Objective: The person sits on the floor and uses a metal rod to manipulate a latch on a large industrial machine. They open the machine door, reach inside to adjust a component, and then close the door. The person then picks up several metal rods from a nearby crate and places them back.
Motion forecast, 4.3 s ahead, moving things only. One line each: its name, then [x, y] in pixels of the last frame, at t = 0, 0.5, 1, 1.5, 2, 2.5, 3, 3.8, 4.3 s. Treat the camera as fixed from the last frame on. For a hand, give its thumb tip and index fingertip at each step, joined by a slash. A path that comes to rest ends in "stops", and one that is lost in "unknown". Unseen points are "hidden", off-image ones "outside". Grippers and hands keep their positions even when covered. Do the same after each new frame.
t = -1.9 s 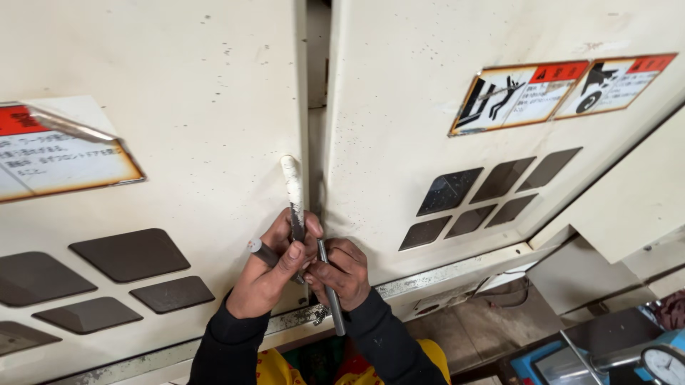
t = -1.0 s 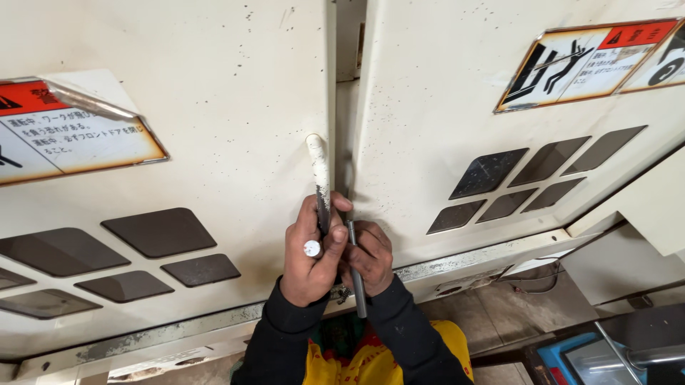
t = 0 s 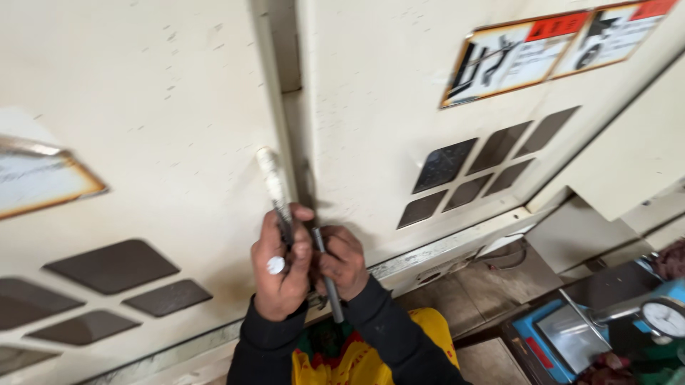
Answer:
cream sliding machine door with handle: [150, 184] [162, 180] [159, 177] [157, 180] [159, 179] [171, 178] stops
left hand: [305, 237]/[303, 214] [305, 241]/[302, 213] [300, 239]/[294, 214] [304, 239]/[297, 212] [304, 234]/[298, 209] [301, 236]/[293, 224] [301, 239]/[292, 225] stops

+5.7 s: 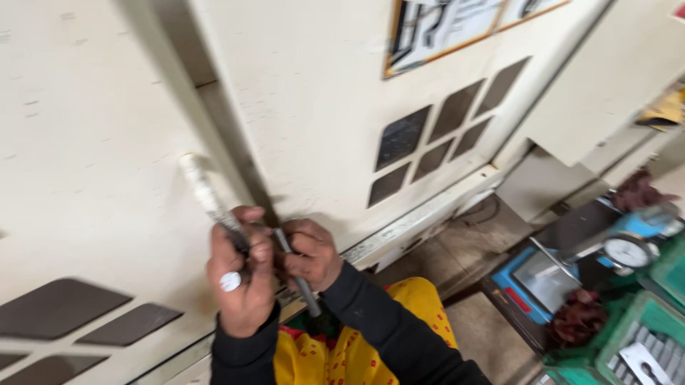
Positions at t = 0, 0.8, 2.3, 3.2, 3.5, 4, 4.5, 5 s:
cream sliding machine door with handle: [86, 203] [119, 207] [116, 207] [121, 207] [113, 205] stops
left hand: [263, 240]/[255, 231] [257, 248]/[243, 226] stops
right hand: [273, 262]/[276, 254] [262, 270]/[263, 260] stops

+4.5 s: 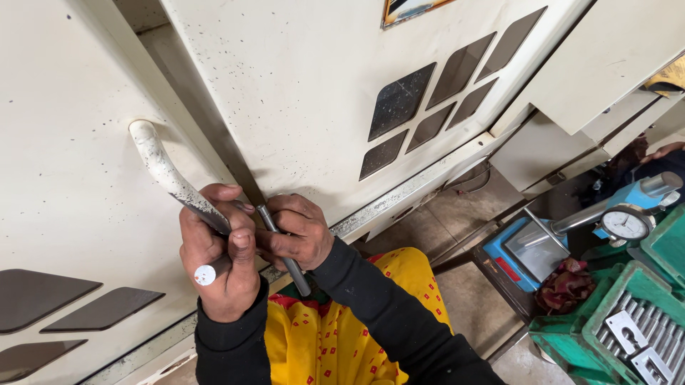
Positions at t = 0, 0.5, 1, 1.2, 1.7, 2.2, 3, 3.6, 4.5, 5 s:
cream sliding machine door with handle: [60, 176] [67, 178] [69, 177] [68, 177] [70, 177] [71, 176] [47, 177] [40, 174] stops
left hand: [246, 226]/[232, 198] [245, 224]/[229, 201] [244, 226]/[228, 203] [243, 225]/[227, 203] [244, 224]/[228, 203] [247, 226]/[230, 201] [248, 223]/[236, 212] [253, 221]/[237, 196] [255, 221]/[238, 190] [252, 224]/[237, 189]

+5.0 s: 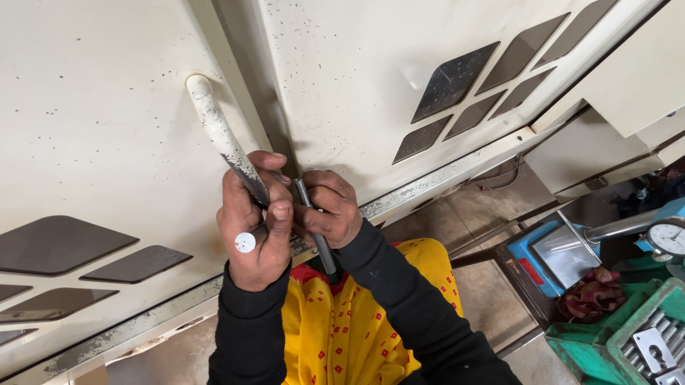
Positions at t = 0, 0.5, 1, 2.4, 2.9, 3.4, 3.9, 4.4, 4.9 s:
cream sliding machine door with handle: [88, 126] [89, 127] [81, 124] [89, 127] [95, 128] [92, 127] [92, 129] [95, 129] [104, 131]
short shiny steel rod: [315, 226] [316, 224] [317, 222] [329, 215] stops
left hand: [288, 198]/[274, 162] [284, 198]/[270, 171] [284, 194]/[270, 162] [279, 196]/[268, 174] [275, 194]/[260, 169] stops
right hand: [286, 214]/[288, 207] [287, 209]/[289, 204] [289, 206]/[290, 202] [299, 197]/[301, 196] [299, 199]/[302, 195] [300, 194]/[302, 194] [299, 197]/[301, 195] stops

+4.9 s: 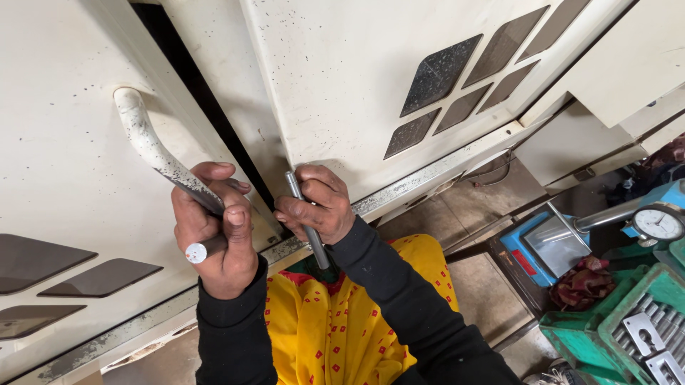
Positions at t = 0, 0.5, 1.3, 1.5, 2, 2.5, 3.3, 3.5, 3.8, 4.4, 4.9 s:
cream sliding machine door with handle: [53, 144] [54, 145] [58, 145] [54, 144] [45, 143] [45, 141] [55, 145] [47, 147] [61, 151] [59, 150] [65, 158]
short shiny steel rod: [307, 219] [307, 220] [306, 220] [307, 220] [307, 220] [309, 220] [314, 217] [320, 213] [323, 209] [328, 203] [328, 205]
left hand: [242, 204]/[226, 178] [239, 203]/[224, 178] [239, 203]/[221, 179] [240, 203]/[224, 179] [243, 202]/[225, 174] [242, 201]/[227, 177] [240, 204]/[225, 179] [238, 204]/[224, 178] [230, 203]/[217, 178] [227, 197]/[213, 176] [223, 202]/[205, 182]
right hand: [276, 205]/[277, 201] [274, 207]/[277, 202] [274, 205]/[275, 202] [275, 205]/[277, 203] [276, 203]/[278, 201] [277, 202]/[279, 200] [278, 201]/[285, 199] [285, 197]/[291, 197] [293, 191]/[296, 192] stops

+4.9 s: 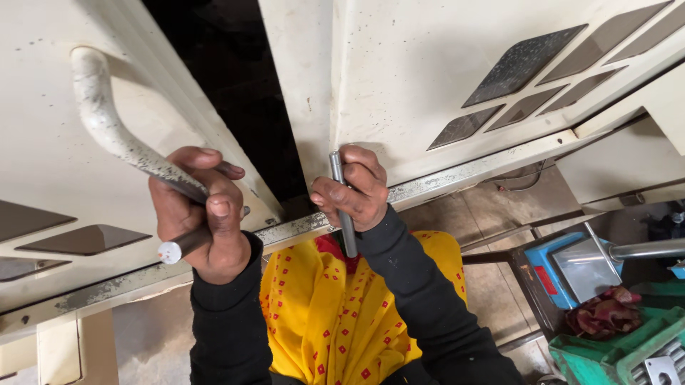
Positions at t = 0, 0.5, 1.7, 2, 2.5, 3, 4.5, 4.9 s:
cream sliding machine door with handle: [37, 118] [63, 157] [108, 125] [147, 131] [155, 130] [142, 124] [181, 137] [182, 131]
long metal rod with flat bright end: [200, 236] [193, 236] [192, 236] [183, 238] [182, 237] [187, 235] stops
short shiny steel rod: [344, 204] [337, 205] [332, 206] stops
left hand: [222, 192]/[207, 162] [213, 196]/[198, 162] [208, 192]/[191, 160] [200, 193]/[180, 165] [198, 188]/[174, 169] [204, 189]/[183, 161] [196, 189]/[175, 167] [204, 187]/[180, 164]
right hand: [312, 179]/[315, 182] [300, 183]/[307, 183] [300, 187]/[303, 187] [290, 194]/[300, 189] stops

